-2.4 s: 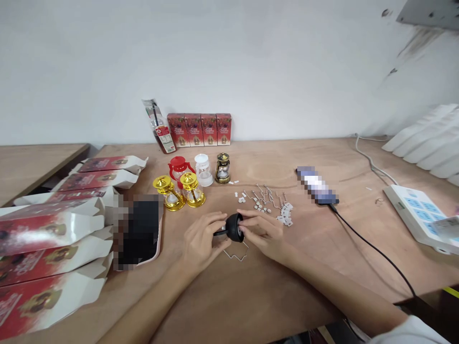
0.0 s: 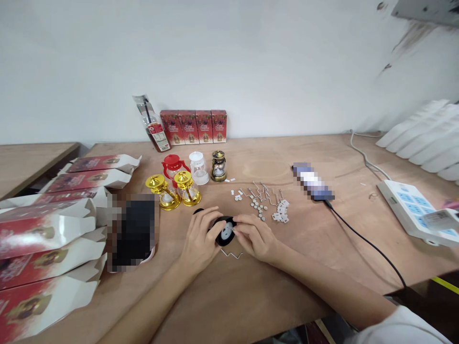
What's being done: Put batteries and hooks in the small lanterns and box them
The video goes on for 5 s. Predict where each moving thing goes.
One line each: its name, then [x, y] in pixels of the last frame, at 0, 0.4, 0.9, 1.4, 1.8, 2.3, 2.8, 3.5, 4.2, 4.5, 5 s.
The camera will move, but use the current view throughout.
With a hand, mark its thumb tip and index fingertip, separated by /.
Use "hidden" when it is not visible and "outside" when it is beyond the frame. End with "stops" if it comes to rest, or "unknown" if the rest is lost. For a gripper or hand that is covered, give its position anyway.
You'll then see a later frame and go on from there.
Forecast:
black lantern: [221, 230] [221, 230] [217, 227] [207, 213] [209, 216] [208, 214] [210, 216] [210, 214] [213, 217] stops
bent wire hook: [232, 254] [232, 254] [232, 254] [230, 242] [245, 221] [243, 215] [245, 220] [241, 219] [244, 218] [244, 221] hidden
left hand: [223, 229]/[228, 224] [224, 230]/[228, 219] [220, 228]/[222, 219] [204, 206]/[189, 197] [202, 204]/[199, 208] [202, 201]/[199, 212] [206, 202]/[202, 212] [204, 202]/[200, 209] [209, 204]/[204, 209] [209, 206]/[204, 207] [212, 218]/[200, 211]
right hand: [238, 231]/[234, 232] [237, 232]/[231, 232] [235, 234]/[238, 221] [229, 241]/[228, 215] [234, 231]/[240, 207] [237, 228]/[246, 207] [233, 231]/[241, 210] [234, 226]/[236, 210] [233, 233]/[239, 206] [234, 232]/[236, 209] [240, 226]/[236, 211]

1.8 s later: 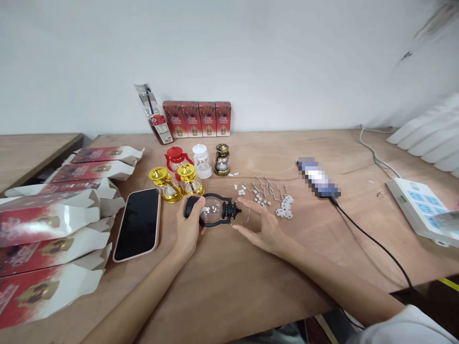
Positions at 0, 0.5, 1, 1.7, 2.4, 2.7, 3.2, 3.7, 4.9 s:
black lantern: [212, 209] [211, 208] [213, 209] [212, 207] [216, 211] [216, 213] [216, 214] [211, 230] [236, 212]
red printed carton: [42, 220] [42, 220] [42, 220] [42, 220] [42, 220] [42, 220] [42, 220] [42, 220] [13, 227]
left hand: [205, 197]/[202, 202] [205, 194]/[202, 205] [209, 196]/[205, 205] [208, 195]/[202, 202] [212, 198]/[206, 202] [212, 200]/[207, 200] [215, 212]/[203, 205] [207, 225]/[195, 221] [81, 228]/[75, 197]
right hand: [236, 226]/[243, 201] [240, 222]/[250, 202] [236, 225]/[245, 204] [237, 220]/[239, 204] [236, 227]/[243, 200] [237, 227]/[239, 204] [243, 221]/[239, 205] [240, 233]/[237, 213] [245, 242]/[232, 240]

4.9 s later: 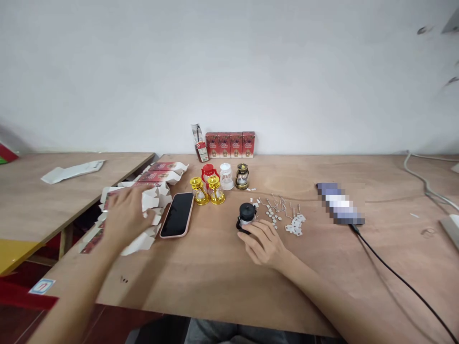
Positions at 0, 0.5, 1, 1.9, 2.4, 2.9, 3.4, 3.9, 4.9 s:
red printed carton: [129, 199] [170, 215] [215, 232] [202, 246] [201, 247] [199, 247] [200, 250] [199, 251] [207, 245]
right hand: [249, 241]/[239, 236] [246, 265]/[234, 267] [249, 254]/[229, 231] [227, 274]/[225, 241] [234, 250]/[226, 239] [232, 259]/[226, 235] [239, 253]/[233, 248] [234, 258]/[236, 255] [229, 293]/[225, 286]

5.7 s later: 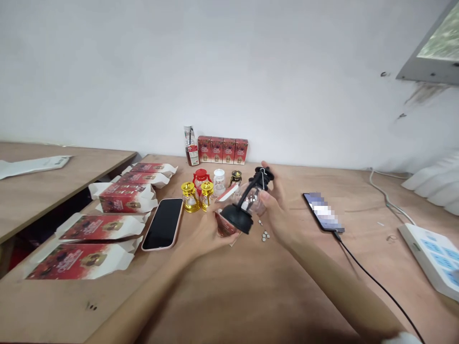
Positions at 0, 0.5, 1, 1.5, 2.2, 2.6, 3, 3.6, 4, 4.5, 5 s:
black lantern: [247, 201] [235, 198] [232, 217] [232, 221] hidden hidden hidden hidden hidden hidden hidden
red printed carton: [227, 222] [226, 220] [227, 219] [231, 220] [226, 218] [223, 219] [221, 220] [222, 219] [267, 159] [254, 151] [253, 152]
left hand: [235, 235]/[225, 210] [233, 230]/[220, 206] [230, 232]/[220, 205] [222, 237]/[226, 209] [225, 227]/[224, 208] [223, 222]/[212, 197] [222, 224]/[211, 198] [228, 232]/[211, 197] [241, 248]/[239, 222] stops
right hand: [263, 187]/[266, 160] [226, 210]/[231, 189] [231, 208]/[230, 215] [232, 203]/[238, 182] [226, 204]/[225, 203] [222, 210]/[220, 207] [220, 207]/[218, 206] [220, 233]/[218, 220] [273, 171]/[279, 145] [252, 158]/[256, 144] [257, 157]/[269, 148]

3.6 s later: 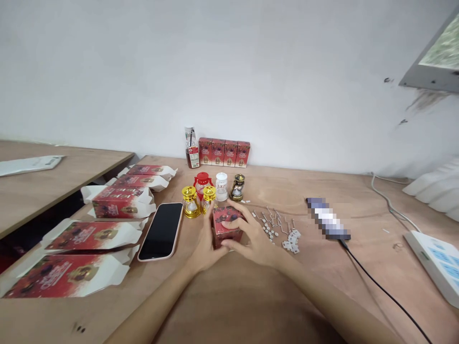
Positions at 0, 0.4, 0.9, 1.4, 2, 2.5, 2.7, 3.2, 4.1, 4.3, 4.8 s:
red printed carton: [227, 227] [275, 163] [256, 154] stops
gold lantern: [209, 197] [209, 197] [209, 197] [209, 197] [209, 197] [215, 198] [220, 198] [226, 206] [238, 222] stops
left hand: [233, 241]/[214, 203] [245, 258]/[242, 229] [245, 260]/[243, 227] [244, 259]/[243, 227] [225, 230]/[223, 217] [227, 210]/[206, 196] [228, 205]/[210, 196] unknown
right hand: [225, 242]/[222, 228] [280, 176]/[286, 148] [255, 161]/[259, 147] [260, 160]/[272, 151] [266, 247]/[257, 235] [266, 246]/[270, 249] [270, 247]/[270, 254] [264, 249]/[265, 251] [249, 232]/[247, 234] [250, 231]/[248, 233] [265, 228]/[262, 230]

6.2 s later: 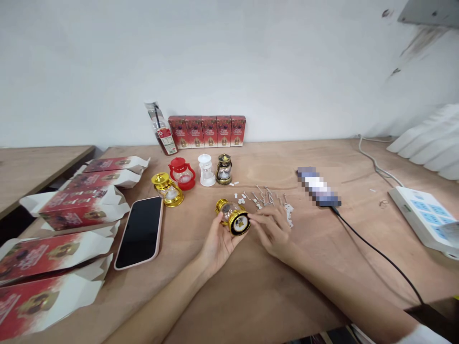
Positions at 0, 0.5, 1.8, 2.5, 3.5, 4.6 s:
gold lantern: [233, 216] [222, 208] [224, 211] [235, 215] [224, 211] [222, 213]
button battery: hidden [258, 212] [234, 215] hidden hidden hidden
white battery cover: hidden hidden hidden hidden [276, 220] [226, 211]
left hand: [225, 212]/[235, 208] [213, 206]/[223, 201] [216, 208]/[228, 203] [222, 212]/[224, 209] [234, 223]/[221, 205] [230, 222]/[222, 205]
right hand: [254, 218]/[248, 217] [262, 211]/[258, 213] [243, 223]/[234, 213] [247, 234]/[262, 212] [283, 224]/[277, 225] [233, 226]/[228, 216]

